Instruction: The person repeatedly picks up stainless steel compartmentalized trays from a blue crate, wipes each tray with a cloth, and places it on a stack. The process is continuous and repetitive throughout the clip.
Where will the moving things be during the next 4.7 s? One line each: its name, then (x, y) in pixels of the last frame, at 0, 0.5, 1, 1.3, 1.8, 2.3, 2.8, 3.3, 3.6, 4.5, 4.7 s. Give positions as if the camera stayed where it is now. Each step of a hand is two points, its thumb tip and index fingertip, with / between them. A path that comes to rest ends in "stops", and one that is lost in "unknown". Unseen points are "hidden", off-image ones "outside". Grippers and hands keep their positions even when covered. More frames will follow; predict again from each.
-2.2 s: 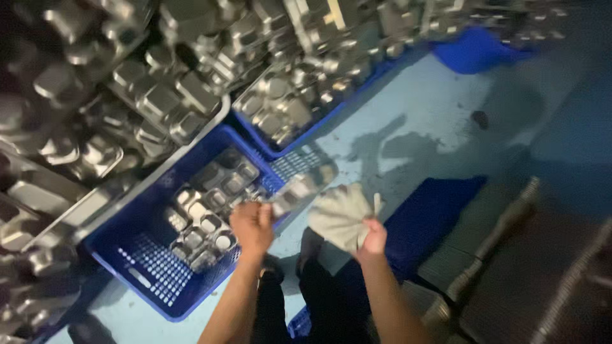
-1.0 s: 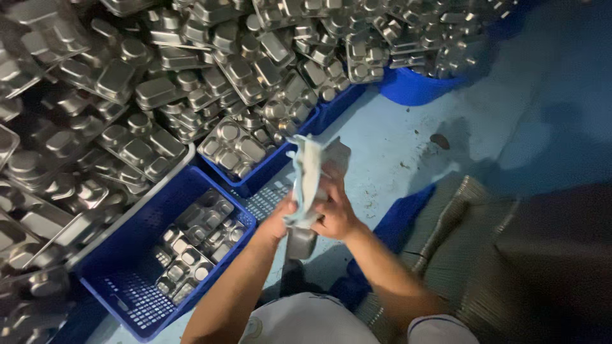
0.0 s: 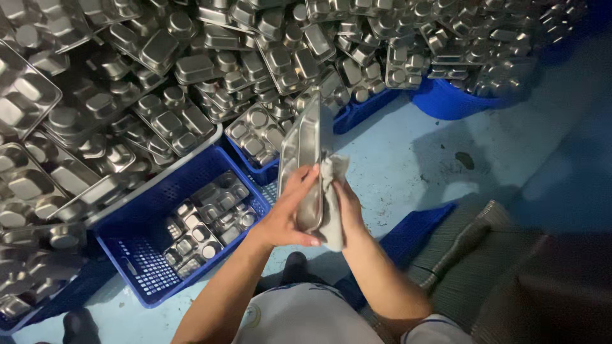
pale wiping cloth: (332, 199) (281, 220) (283, 220) (304, 231) (299, 188) (327, 177) (339, 186) (319, 204) (345, 147) (339, 195) (342, 220)
steel compartment tray: (303, 161) (285, 167) (275, 163) (252, 168) (265, 177) (267, 189) (260, 199) (272, 196) (272, 202) (270, 220) (261, 214)
left hand: (318, 248)/(317, 169) (259, 192)/(284, 176) (251, 194)/(264, 161) (208, 192)/(235, 163) (230, 212)/(257, 180) (203, 219)/(236, 185) (184, 230)/(215, 192) (235, 241)/(253, 198) (221, 250)/(243, 202) (220, 250)/(248, 207) (201, 240)/(230, 200)
right hand: (335, 182)/(323, 172) (282, 255)/(277, 219) (282, 237)/(289, 196) (309, 232)/(305, 212) (294, 204)/(300, 172) (318, 185)/(336, 151) (344, 161)/(338, 160) (352, 171)/(331, 167) (378, 127)/(360, 121) (328, 151)/(313, 159) (328, 170)/(316, 168)

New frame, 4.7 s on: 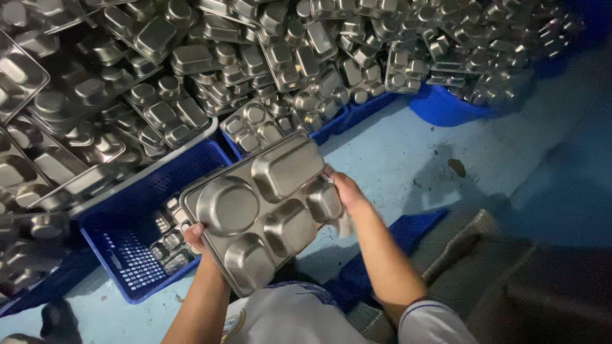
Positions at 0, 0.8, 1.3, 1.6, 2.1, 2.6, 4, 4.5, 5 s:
pale wiping cloth: (342, 220) (315, 160) (336, 183) (303, 237) (336, 200) (332, 180) (249, 203) (256, 148) (258, 186)
steel compartment tray: (263, 210) (288, 233) (246, 200) (238, 191) (283, 170) (271, 184) (224, 221) (197, 213) (178, 219)
left hand: (202, 234)/(233, 195) (261, 281)/(281, 214) (183, 240)/(202, 193) (240, 253)/(227, 191) (255, 222)/(198, 193) (226, 212)/(244, 192) (184, 258)/(203, 216) (141, 251)/(165, 210) (116, 245)/(144, 206)
right hand: (331, 169)/(319, 167) (332, 164)/(326, 150) (333, 181)/(327, 173) (315, 206)/(301, 203) (316, 204)/(315, 196) (310, 216)/(321, 190) (242, 228)/(230, 209) (248, 184)/(241, 152) (260, 179)/(252, 152)

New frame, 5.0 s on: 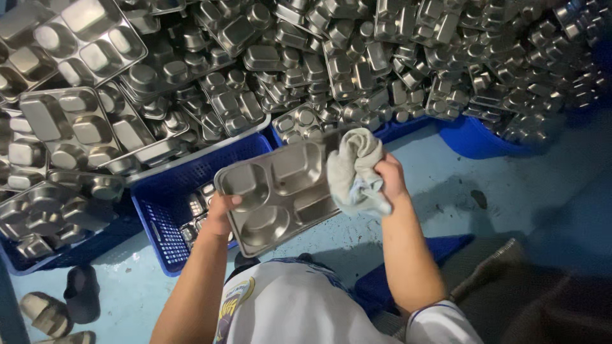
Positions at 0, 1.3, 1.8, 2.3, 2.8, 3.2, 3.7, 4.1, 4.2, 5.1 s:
pale wiping cloth: (357, 172) (333, 182) (334, 212) (286, 235) (315, 166) (317, 163) (281, 227) (411, 196) (404, 213) outside
steel compartment tray: (287, 189) (280, 163) (266, 151) (284, 156) (288, 143) (274, 151) (302, 161) (290, 126) (303, 123) outside
left hand: (240, 201)/(256, 174) (238, 191)/(242, 165) (219, 187)/(225, 160) (248, 196)/(243, 167) (243, 200)/(245, 162) (236, 195)/(233, 160) (266, 203)/(270, 171) (217, 167)/(236, 141) (227, 163)/(247, 139) (505, 312)/(545, 278)
right hand: (361, 165)/(357, 142) (347, 180)/(336, 166) (338, 203)/(334, 204) (297, 228)/(286, 219) (289, 203)/(306, 161) (287, 188)/(301, 162) (288, 208)/(275, 203) (453, 207)/(432, 183) (453, 215)/(429, 195) (565, 335)/(563, 326)

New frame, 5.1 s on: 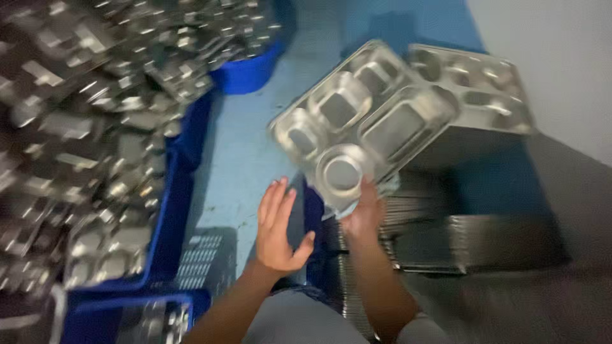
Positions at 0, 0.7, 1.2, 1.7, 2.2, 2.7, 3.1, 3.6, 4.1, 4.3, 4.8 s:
pale wiping cloth: (373, 196) (556, 152) outside (557, 96) (581, 107) (541, 105) (520, 130) (561, 163) outside (599, 93) (611, 132)
steel compartment tray: (361, 124) (600, 104) stops
left hand: (311, 233)/(292, 190) (473, 163)/(488, 108) (508, 69)/(512, 15) (528, 95)/(556, 66) (519, 102)/(551, 66) (514, 102)/(540, 67) (537, 92)/(540, 75) (509, 111)/(533, 83) (544, 146)/(538, 112) (536, 139)/(532, 104) (519, 129)/(510, 101)
right hand: (366, 177)/(365, 165) (535, 150)/(527, 144) outside/(598, 136) (515, 109)/(517, 98) (518, 99)/(539, 76) (520, 110)/(525, 86) (457, 147)/(474, 135) (490, 163)/(530, 145) (577, 87)/(604, 80) (525, 106)/(556, 89) (537, 127)/(569, 128)

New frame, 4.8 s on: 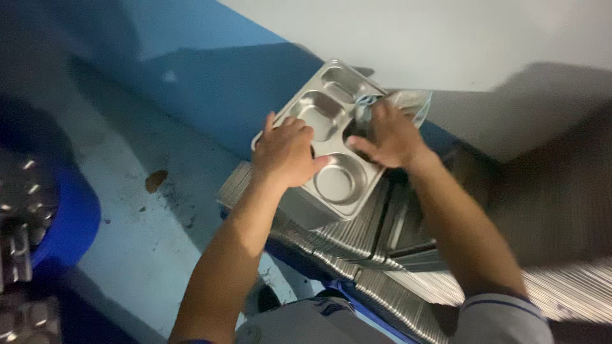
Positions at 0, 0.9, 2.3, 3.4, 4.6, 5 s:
pale wiping cloth: (397, 107) (182, 332) outside outside outside outside
left hand: (331, 161)/(308, 135) outside/(164, 328) outside outside outside outside
right hand: (346, 138)/(370, 117) (186, 295)/(173, 276) outside outside outside outside

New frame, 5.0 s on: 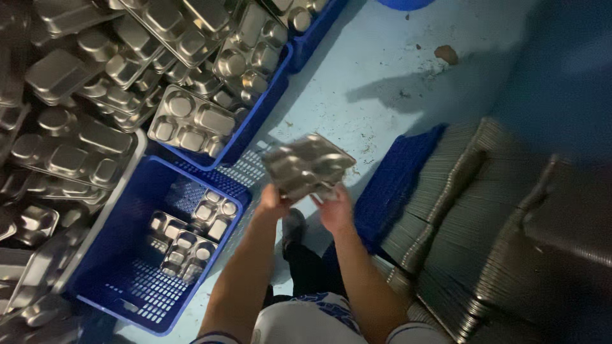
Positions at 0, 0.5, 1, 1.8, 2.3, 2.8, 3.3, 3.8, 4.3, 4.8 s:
pale wiping cloth: (327, 192) (336, 161) (369, 145) (252, 209) (262, 222) (274, 196) (281, 205) (310, 174) (320, 200) (274, 178)
steel compartment tray: (308, 167) (313, 155) (297, 174) (263, 172) (228, 198) (215, 229) (201, 231) (200, 279) (198, 303) (207, 325)
left hand: (284, 178)/(293, 176) (296, 176)/(305, 139) (265, 162)/(292, 150) (227, 176)/(254, 155) (199, 190)/(231, 156) (194, 216)/(224, 179) (181, 227)/(208, 187) (159, 260)/(192, 201) (149, 269)/(192, 213) (220, 280)/(247, 220)
right hand: (338, 184)/(328, 176) (320, 186)/(319, 179) (349, 175)/(346, 163) (280, 242)/(254, 233) (265, 251)/(275, 217) (274, 220)/(275, 182) (273, 220)/(276, 211) (290, 187)/(317, 150) (309, 186)/(309, 154) (264, 208)/(294, 165)

